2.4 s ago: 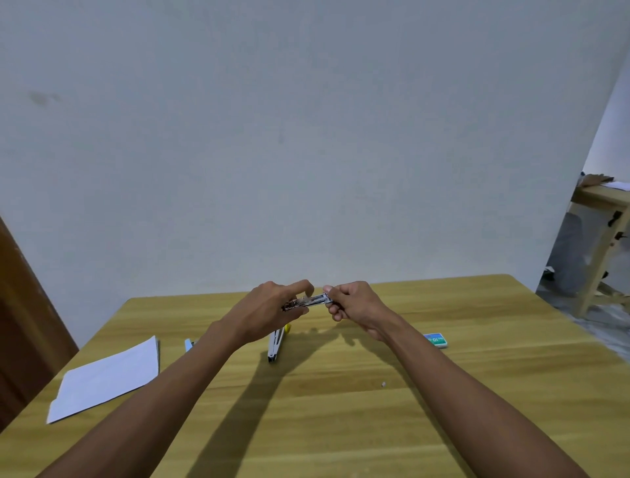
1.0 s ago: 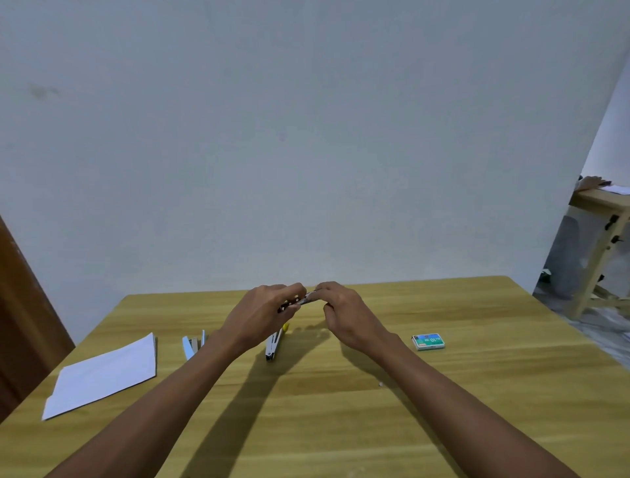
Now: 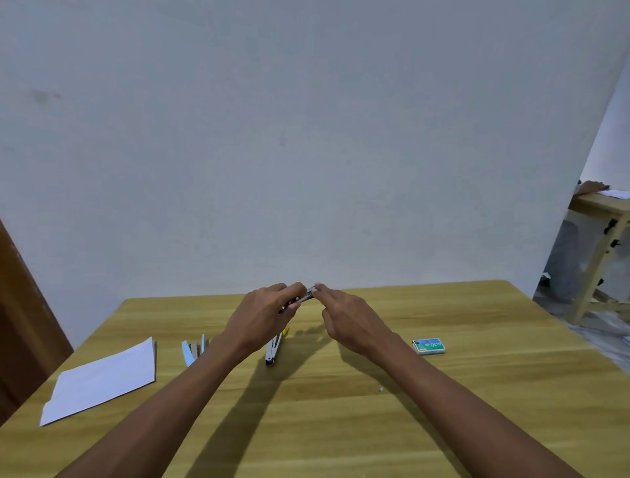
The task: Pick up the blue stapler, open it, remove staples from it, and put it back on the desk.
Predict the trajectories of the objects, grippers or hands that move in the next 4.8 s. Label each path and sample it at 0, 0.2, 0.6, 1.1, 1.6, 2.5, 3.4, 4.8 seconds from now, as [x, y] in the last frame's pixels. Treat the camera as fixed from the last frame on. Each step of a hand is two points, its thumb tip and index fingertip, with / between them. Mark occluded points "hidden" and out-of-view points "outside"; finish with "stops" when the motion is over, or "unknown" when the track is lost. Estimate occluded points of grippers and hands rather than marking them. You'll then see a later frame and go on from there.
metal stapler with blue tips: [300, 299] [304, 297] [306, 295] [301, 300] [305, 296] [310, 286] [303, 300] [264, 317]
left hand: [297, 302]/[301, 298] [298, 301]/[306, 296] [294, 303]/[300, 298] [294, 305]/[298, 300] [295, 307]/[298, 303] [302, 291]/[310, 289] [292, 297]/[297, 297] [257, 320]/[260, 329]
right hand: [330, 307]/[315, 289] [329, 304]/[317, 291] [333, 308]/[304, 295] [333, 306]/[316, 295] [329, 310]/[303, 296] [335, 274]/[324, 270] [333, 315]/[322, 312] [319, 368]/[318, 374]

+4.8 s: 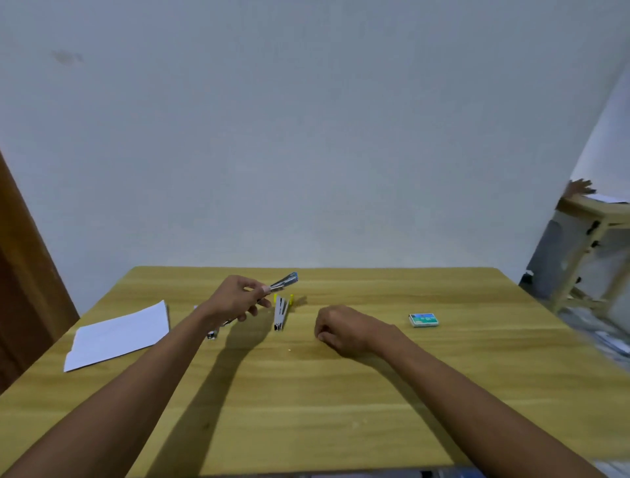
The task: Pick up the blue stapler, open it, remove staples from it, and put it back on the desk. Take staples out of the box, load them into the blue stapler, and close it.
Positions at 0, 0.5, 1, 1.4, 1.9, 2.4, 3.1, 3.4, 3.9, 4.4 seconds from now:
metal stapler with blue tips: [272, 288] [337, 304] [345, 315] [326, 320] [326, 320] [326, 320] [326, 320] [326, 320] [331, 319] [334, 319]
small green and blue staple box: [423, 319] [423, 319] [423, 319] [423, 320] [414, 322] [411, 324] [405, 325] [407, 324] stops
left hand: [269, 287]/[270, 296] [333, 301]/[333, 311] [343, 319]/[348, 314] [370, 313]/[368, 297] [410, 325]/[411, 312] [403, 327]/[401, 319] [400, 328]/[393, 309] [382, 306]/[384, 287] [322, 312]/[330, 310] [326, 313]/[332, 313]
right hand: [324, 334]/[323, 339] [370, 286]/[365, 291] [373, 303]/[368, 308] [429, 310]/[431, 314] [425, 317]/[427, 311] [418, 313]/[413, 314] [414, 317]/[415, 318] [412, 319]/[415, 315] [407, 316]/[401, 312] [416, 308]/[408, 309]

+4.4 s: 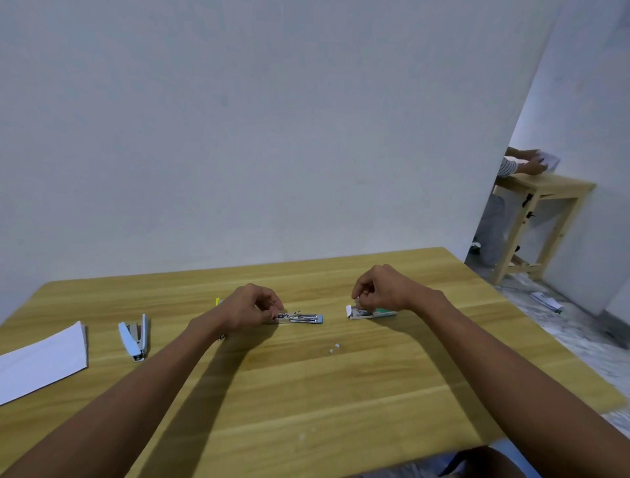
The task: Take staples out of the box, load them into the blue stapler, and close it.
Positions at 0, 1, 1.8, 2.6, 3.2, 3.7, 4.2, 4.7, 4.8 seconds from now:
metal stapler with blue tips: [285, 317] [289, 317] [298, 319] stops
small strip of staples: [357, 301] [333, 312] [306, 309] [315, 311] [304, 312] [299, 317] hidden hidden hidden
left hand: [273, 315]/[279, 314] [291, 324]/[293, 317] [293, 322]/[296, 310] stops
right hand: [365, 299]/[358, 301] [333, 319]/[341, 310] [312, 307]/[307, 309] [320, 310]/[319, 315] [311, 314]/[306, 313] [305, 320]/[302, 315] [308, 327]/[300, 317] [322, 320]/[314, 308] [318, 322]/[312, 307]

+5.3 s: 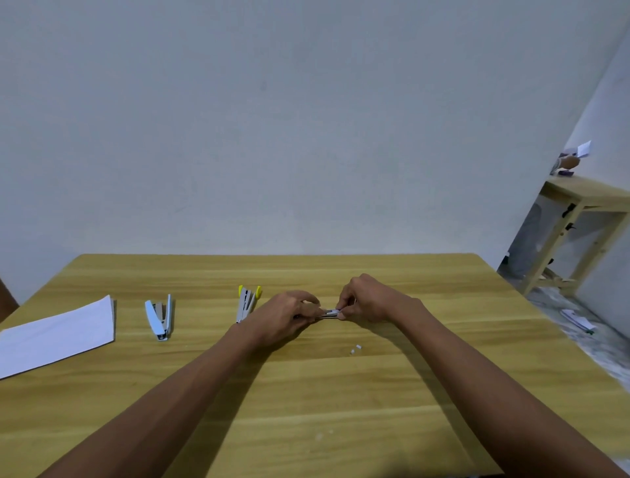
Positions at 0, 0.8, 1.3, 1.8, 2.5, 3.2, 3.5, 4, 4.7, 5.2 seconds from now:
metal stapler with blue tips: [327, 314] [316, 313] [318, 315] [315, 314] [306, 315] [322, 304] [309, 296] [295, 293] [318, 289] [302, 279]
small green and blue staple box: [379, 319] [379, 319] [379, 319] [379, 319] [379, 319] [379, 319] [379, 319] [393, 314] [390, 316] [397, 315]
left hand: [316, 316]/[328, 310] [313, 317]/[320, 301] [311, 315]/[322, 308] [310, 315]/[315, 310] [293, 320]/[299, 304] [310, 313]/[313, 303] [299, 296]/[304, 290] [345, 292]/[348, 294] [318, 289]/[315, 275] [289, 285]/[288, 288]
right hand: [341, 316]/[339, 312] [339, 317]/[338, 312] [336, 316]/[336, 312] [337, 317]/[336, 312] [336, 315]/[336, 312] [338, 311]/[331, 292] [395, 279]/[383, 275] [415, 310]/[413, 314] [397, 296]/[394, 300] [319, 265]/[309, 281]

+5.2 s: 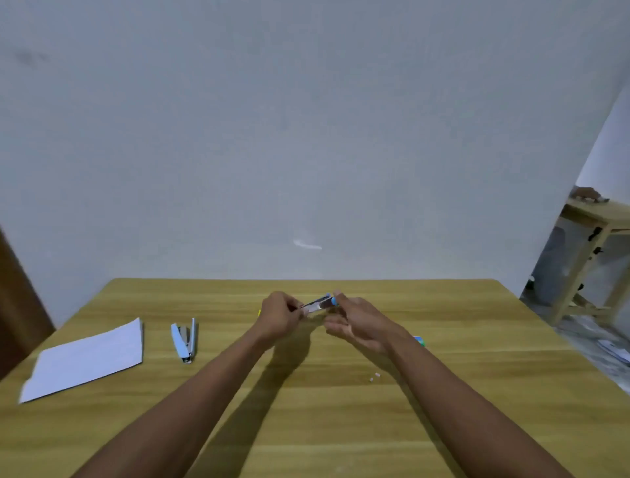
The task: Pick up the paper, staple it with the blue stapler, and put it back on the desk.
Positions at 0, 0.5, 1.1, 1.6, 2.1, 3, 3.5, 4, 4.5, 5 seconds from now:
metal stapler with blue tips: [318, 305] [233, 269] [136, 340] [132, 303] [167, 311] [156, 309] [149, 306] [179, 280] [203, 325] [218, 332]
folded white paper: [86, 360] [86, 360] [90, 363] [65, 315] [88, 276] [129, 283] [121, 274] [124, 277] [85, 345] [83, 354]
left hand: [305, 310]/[304, 313] [66, 323]/[59, 340] [67, 379]/[39, 375] [69, 345]/[70, 336] [106, 298]/[99, 296] [140, 299]/[139, 293] [127, 292]/[126, 288] [131, 293]/[128, 293] [93, 362]/[34, 360] [181, 313]/[193, 302]
right hand: [334, 291]/[325, 306] [236, 240]/[223, 254] [130, 365]/[149, 346] [104, 325]/[124, 309] [168, 278]/[137, 307] [146, 286]/[148, 306] [145, 283]/[151, 306] [155, 294]/[174, 287] [211, 324]/[219, 324] [274, 313]/[275, 320]

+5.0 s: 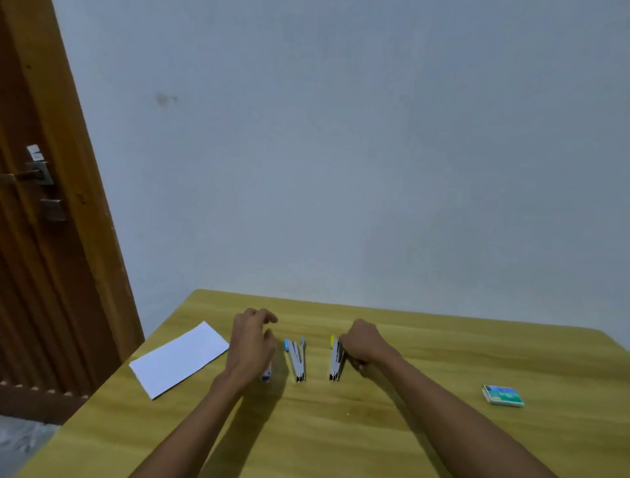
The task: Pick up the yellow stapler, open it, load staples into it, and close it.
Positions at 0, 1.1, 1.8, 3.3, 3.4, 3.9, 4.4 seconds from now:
metal stapler with yellow tips: [338, 359] [397, 309] [430, 326] [448, 334] [445, 332] [439, 325] [440, 318]
left hand: [266, 330]/[277, 320] [356, 317]/[348, 308] [395, 330]/[422, 305] [399, 339]/[400, 332] [396, 337]/[396, 333] [395, 332]/[397, 330] [390, 326]/[395, 324]
right hand: [351, 340]/[353, 348] [421, 302]/[416, 302] [414, 313]/[407, 317] [431, 321]/[423, 315] [438, 320]/[428, 310] [431, 337]/[415, 315] [431, 323]/[424, 305]

